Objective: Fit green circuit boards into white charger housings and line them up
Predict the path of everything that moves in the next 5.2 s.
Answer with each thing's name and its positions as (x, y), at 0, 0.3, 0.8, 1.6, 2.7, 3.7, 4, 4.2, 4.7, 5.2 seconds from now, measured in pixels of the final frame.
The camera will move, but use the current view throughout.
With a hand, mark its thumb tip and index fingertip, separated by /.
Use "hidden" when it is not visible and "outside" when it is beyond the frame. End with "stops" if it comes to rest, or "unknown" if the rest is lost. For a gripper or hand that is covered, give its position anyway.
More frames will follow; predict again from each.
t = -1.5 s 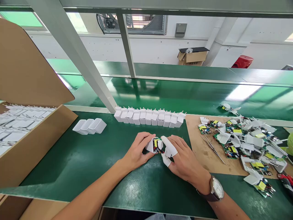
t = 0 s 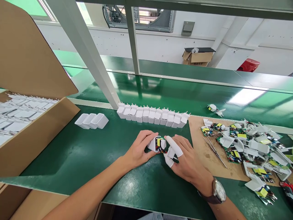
white charger housing: (153, 144) (153, 145) (154, 147) (158, 145) (160, 143) (158, 145) (157, 145) (160, 144) (159, 144) (160, 149)
green circuit board with plug cap: (161, 144) (161, 144) (161, 148) (158, 140) (158, 139) (158, 139) (157, 140) (158, 139) (158, 137) hidden
green circuit board with plug cap: (214, 109) (214, 109) (214, 109) (214, 109) (182, 101) hidden hidden hidden hidden hidden
left hand: (158, 150)/(159, 134) (159, 150)/(160, 134) (159, 154)/(161, 137) (156, 150)/(151, 125) (152, 143)/(152, 127) (154, 145)/(154, 129) (156, 149)/(160, 138) (155, 146)/(158, 136) (158, 151)/(156, 135) (162, 157)/(160, 140)
right hand: (170, 152)/(165, 136) (169, 152)/(165, 136) (165, 154)/(162, 138) (164, 150)/(157, 143) (192, 106)/(185, 103) (165, 151)/(160, 142) (165, 149)/(157, 142) (164, 148)/(159, 140) (164, 149)/(158, 140) (163, 145)/(157, 147)

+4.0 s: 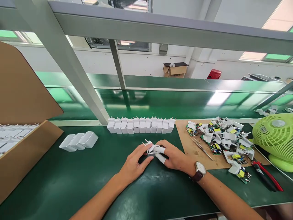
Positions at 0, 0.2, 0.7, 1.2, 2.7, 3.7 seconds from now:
white charger housing: (152, 152) (154, 152) (153, 151) (155, 155) (133, 145) (110, 127)
left hand: (151, 157)/(153, 145) (150, 155)/(151, 144) (153, 158)/(149, 143) (157, 163)/(153, 146) (134, 151)/(130, 147) (114, 134)/(116, 122)
right hand: (159, 155)/(151, 149) (158, 154)/(153, 147) (158, 155)/(152, 147) (157, 151)/(152, 154) (155, 164)/(154, 145) (155, 162)/(150, 149)

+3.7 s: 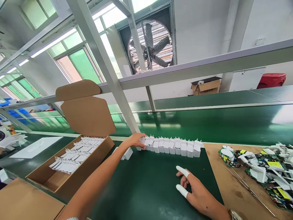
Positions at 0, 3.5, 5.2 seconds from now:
first bunch of white chargers: (148, 144) (72, 162) hidden
second bunch of white chargers: (161, 145) (161, 145) (55, 169)
left hand: (146, 148)/(148, 138) (88, 157)/(84, 161) (64, 169)/(45, 149)
right hand: (181, 186)/(176, 169) (184, 191)/(182, 181) unknown

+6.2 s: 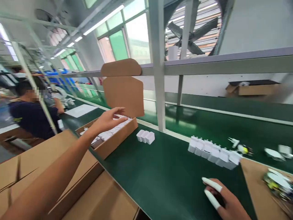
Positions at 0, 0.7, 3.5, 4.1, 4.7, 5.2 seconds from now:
green circuit board with plug cap: (242, 148) (242, 148) (242, 148) (192, 122) (241, 123) outside
green circuit board with white pad: (277, 153) (277, 153) (277, 153) (277, 153) (253, 126) outside
left hand: (129, 120)/(127, 111) (200, 155)/(205, 144) (151, 132)/(153, 125) (196, 125)/(193, 123) (261, 137)/(247, 127) outside
right hand: (212, 194)/(204, 181) (213, 190)/(204, 175) (211, 202)/(202, 185) (213, 196)/(202, 176) (210, 188)/(206, 176) (211, 186)/(211, 183)

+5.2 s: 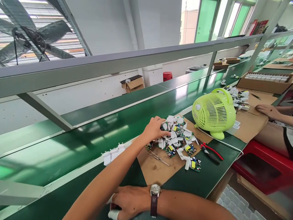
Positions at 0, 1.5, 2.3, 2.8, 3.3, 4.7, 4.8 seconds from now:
white charger housing: hidden outside (89, 207) (92, 214) (91, 218) stops
green circuit board with plug cap: hidden outside (102, 218) (90, 213) (90, 217) (88, 218) (88, 219)
left hand: (170, 135)/(166, 122) outside outside/(85, 200) outside/(76, 203) outside/(78, 203) outside/(78, 203) outside/(80, 203)
right hand: (110, 219)/(111, 213) (115, 208)/(102, 206) (115, 214)/(97, 207) (106, 213)/(87, 204) (106, 217)/(87, 206) (104, 219)/(85, 205) (103, 219)/(85, 206)

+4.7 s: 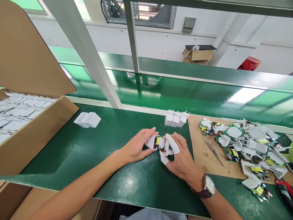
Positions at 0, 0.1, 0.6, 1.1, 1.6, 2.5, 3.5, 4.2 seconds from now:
green circuit board with plug cap: (159, 142) (159, 143) (150, 139) (147, 136) (149, 136) (149, 137) hidden (155, 142)
left hand: (154, 149)/(156, 128) (155, 150)/(157, 129) (151, 145)/(152, 126) (144, 138)/(142, 119) (149, 142)/(144, 119) (145, 135)/(146, 123) (156, 155)/(150, 129) (157, 154)/(158, 146)
right hand: (165, 151)/(165, 134) (164, 151)/(164, 134) (165, 147)/(161, 143) (155, 149)/(147, 143) (158, 148)/(151, 143) (158, 149)/(159, 135) (159, 140)/(151, 141) (151, 155)/(155, 130)

